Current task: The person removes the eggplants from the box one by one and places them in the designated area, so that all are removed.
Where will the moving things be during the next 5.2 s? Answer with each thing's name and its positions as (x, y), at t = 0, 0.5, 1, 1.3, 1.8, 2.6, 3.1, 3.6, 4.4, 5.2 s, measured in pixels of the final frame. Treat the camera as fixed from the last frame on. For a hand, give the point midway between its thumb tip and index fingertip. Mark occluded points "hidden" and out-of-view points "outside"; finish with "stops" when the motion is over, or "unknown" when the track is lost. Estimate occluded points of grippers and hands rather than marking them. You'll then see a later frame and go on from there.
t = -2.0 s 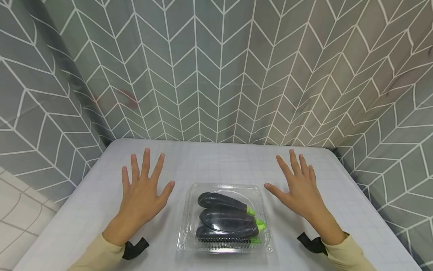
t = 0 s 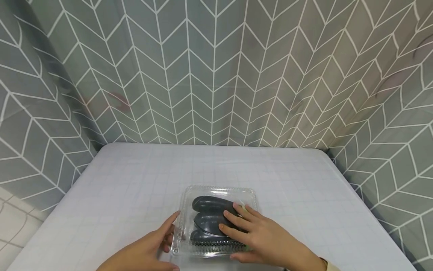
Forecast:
clear plastic clamshell box lid: (219, 220) (218, 220) (218, 220) (217, 219) (217, 216) (217, 205) (217, 200) (218, 190) (221, 173) (226, 170)
left hand: (177, 238) (182, 232) (182, 231) (182, 231) (183, 229) (183, 228) (180, 224) (181, 224) (181, 227) (182, 228)
right hand: (223, 246) (220, 242) (216, 241) (219, 236) (224, 234) (227, 224) (230, 217) (238, 199) (242, 178) (243, 159)

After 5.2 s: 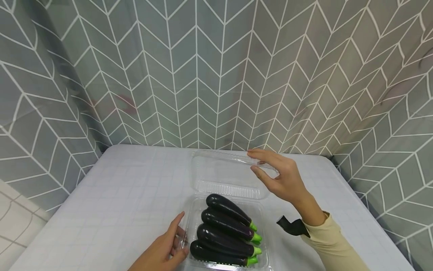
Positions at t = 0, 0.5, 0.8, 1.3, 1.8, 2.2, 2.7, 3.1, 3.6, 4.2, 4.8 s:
clear plastic clamshell box lid: (231, 173) (231, 172) (229, 170) (228, 168) (227, 167) (226, 167) (223, 168) (221, 170) (221, 172) (221, 174) (222, 179)
left hand: (186, 232) (186, 231) (186, 232) (188, 233) (188, 233) (188, 233) (188, 233) (188, 233) (188, 234) (196, 239) (195, 238)
right hand: (250, 163) (254, 162) (256, 158) (257, 151) (256, 147) (254, 152) (252, 155) (248, 157) (245, 162) (244, 167) (244, 170)

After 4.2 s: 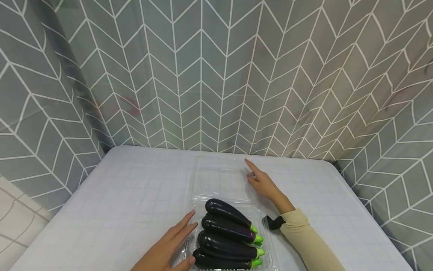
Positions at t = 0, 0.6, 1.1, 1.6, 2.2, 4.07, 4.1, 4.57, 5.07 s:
left hand: (197, 242) (196, 241) (196, 240) (196, 240) (196, 240) (193, 234) stops
right hand: (247, 170) (246, 173) (248, 164) (248, 170) (240, 197) outside outside (194, 251) (222, 210)

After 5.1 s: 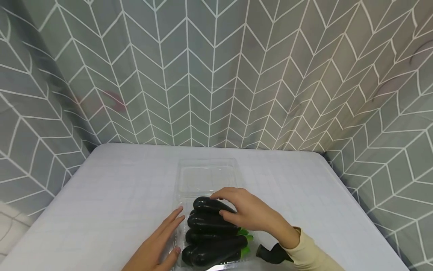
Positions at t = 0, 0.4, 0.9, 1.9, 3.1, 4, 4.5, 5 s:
dark purple eggplant with green stem: (214, 205) (214, 205) (214, 207) (214, 208) (231, 183) (245, 162) (250, 157) (254, 155)
right hand: (213, 207) (223, 210) (224, 212) (219, 213) (238, 185) (251, 164) (257, 158) (259, 156)

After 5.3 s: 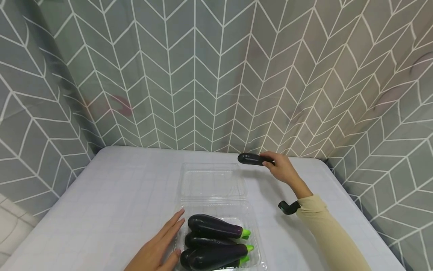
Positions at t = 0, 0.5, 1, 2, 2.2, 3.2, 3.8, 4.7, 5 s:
right hand: (262, 160) (261, 161) (262, 162) (261, 163) (261, 162) (234, 182) (222, 209) (214, 227) (215, 226)

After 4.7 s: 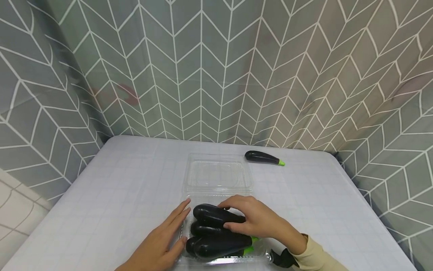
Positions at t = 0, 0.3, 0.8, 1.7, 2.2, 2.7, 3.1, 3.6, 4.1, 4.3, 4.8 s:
dark purple eggplant with green stem: (220, 215) (220, 214) (220, 214) (223, 211) (225, 209) (228, 205) (232, 200) (237, 194) (243, 188) (245, 186) (250, 179)
right hand: (219, 218) (220, 218) (220, 217) (223, 214) (225, 212) (228, 208) (232, 203) (238, 197) (244, 191) (247, 188) (252, 181)

